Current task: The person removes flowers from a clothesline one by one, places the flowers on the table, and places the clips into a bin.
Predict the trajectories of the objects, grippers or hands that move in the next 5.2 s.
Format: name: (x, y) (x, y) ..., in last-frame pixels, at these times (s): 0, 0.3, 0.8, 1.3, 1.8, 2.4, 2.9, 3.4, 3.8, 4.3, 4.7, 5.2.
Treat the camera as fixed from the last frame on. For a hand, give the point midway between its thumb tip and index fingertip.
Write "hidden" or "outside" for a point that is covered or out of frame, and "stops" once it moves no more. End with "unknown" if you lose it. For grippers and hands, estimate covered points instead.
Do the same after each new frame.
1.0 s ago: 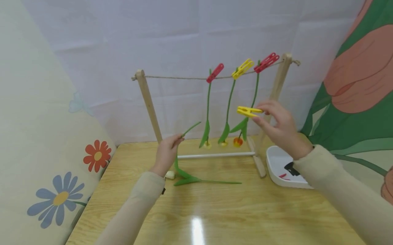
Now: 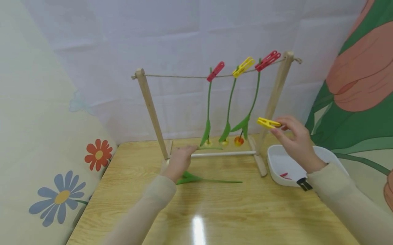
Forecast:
white artificial tulip: (189, 150) (193, 153) (195, 158) (198, 162) (202, 167) (202, 174) (203, 175) stops
yellow clothespin: (269, 123) (273, 127) (278, 134) (281, 139) (285, 145) (282, 153) (279, 161) (277, 163) (276, 164) (276, 165) (278, 167) (278, 167)
left hand: (195, 150) (198, 154) (203, 160) (205, 164) (208, 170) (209, 178) (211, 183) (211, 183) (210, 183) (209, 181) (207, 177) (203, 169)
right hand: (275, 126) (279, 131) (285, 138) (288, 141) (293, 148) (288, 157) (285, 165) (280, 167) (279, 169) (283, 168) (283, 166) (284, 164)

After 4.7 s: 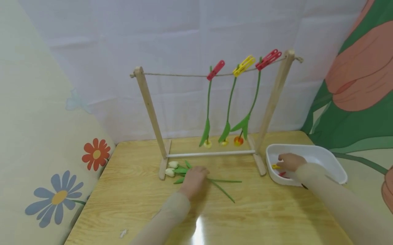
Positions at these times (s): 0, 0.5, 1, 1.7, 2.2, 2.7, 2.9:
left hand: (207, 177) (202, 169) (201, 152) (207, 125) (211, 113) (211, 105) unknown
right hand: (283, 166) (284, 163) (281, 161) (269, 157) (262, 146) (250, 113) unknown

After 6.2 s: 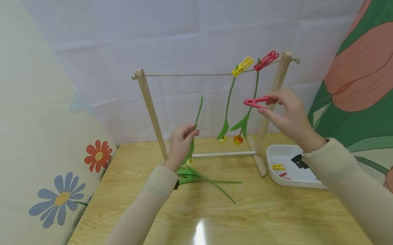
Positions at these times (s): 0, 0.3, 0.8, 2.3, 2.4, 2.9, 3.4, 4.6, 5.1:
pale yellow artificial tulip: (195, 131) (194, 135) (197, 141) (209, 162) (209, 163) (209, 171) (210, 178) (209, 181) (209, 181)
red clothespin: (257, 102) (261, 108) (267, 116) (279, 141) (279, 142) (280, 145) (282, 151) (275, 156) (275, 160)
left hand: (200, 129) (201, 134) (205, 140) (216, 165) (217, 167) (219, 175) (220, 184) (220, 188) (221, 180)
right hand: (267, 105) (268, 109) (277, 119) (287, 140) (287, 141) (286, 145) (286, 154) (279, 159) (281, 157)

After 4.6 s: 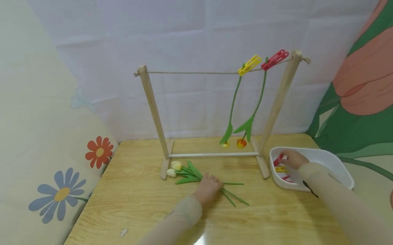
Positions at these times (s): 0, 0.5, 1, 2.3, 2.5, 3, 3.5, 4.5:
left hand: (221, 189) (222, 181) (218, 173) (213, 160) (214, 158) (217, 151) (219, 146) (225, 138)

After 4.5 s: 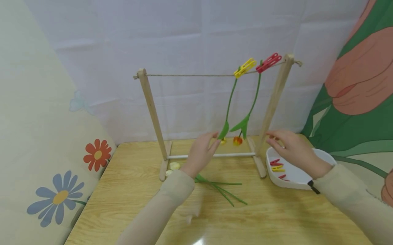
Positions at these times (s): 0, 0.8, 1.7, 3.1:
left hand: (222, 138) (225, 130) (228, 124) (230, 109)
right hand: (270, 138) (268, 130) (266, 126) (263, 114)

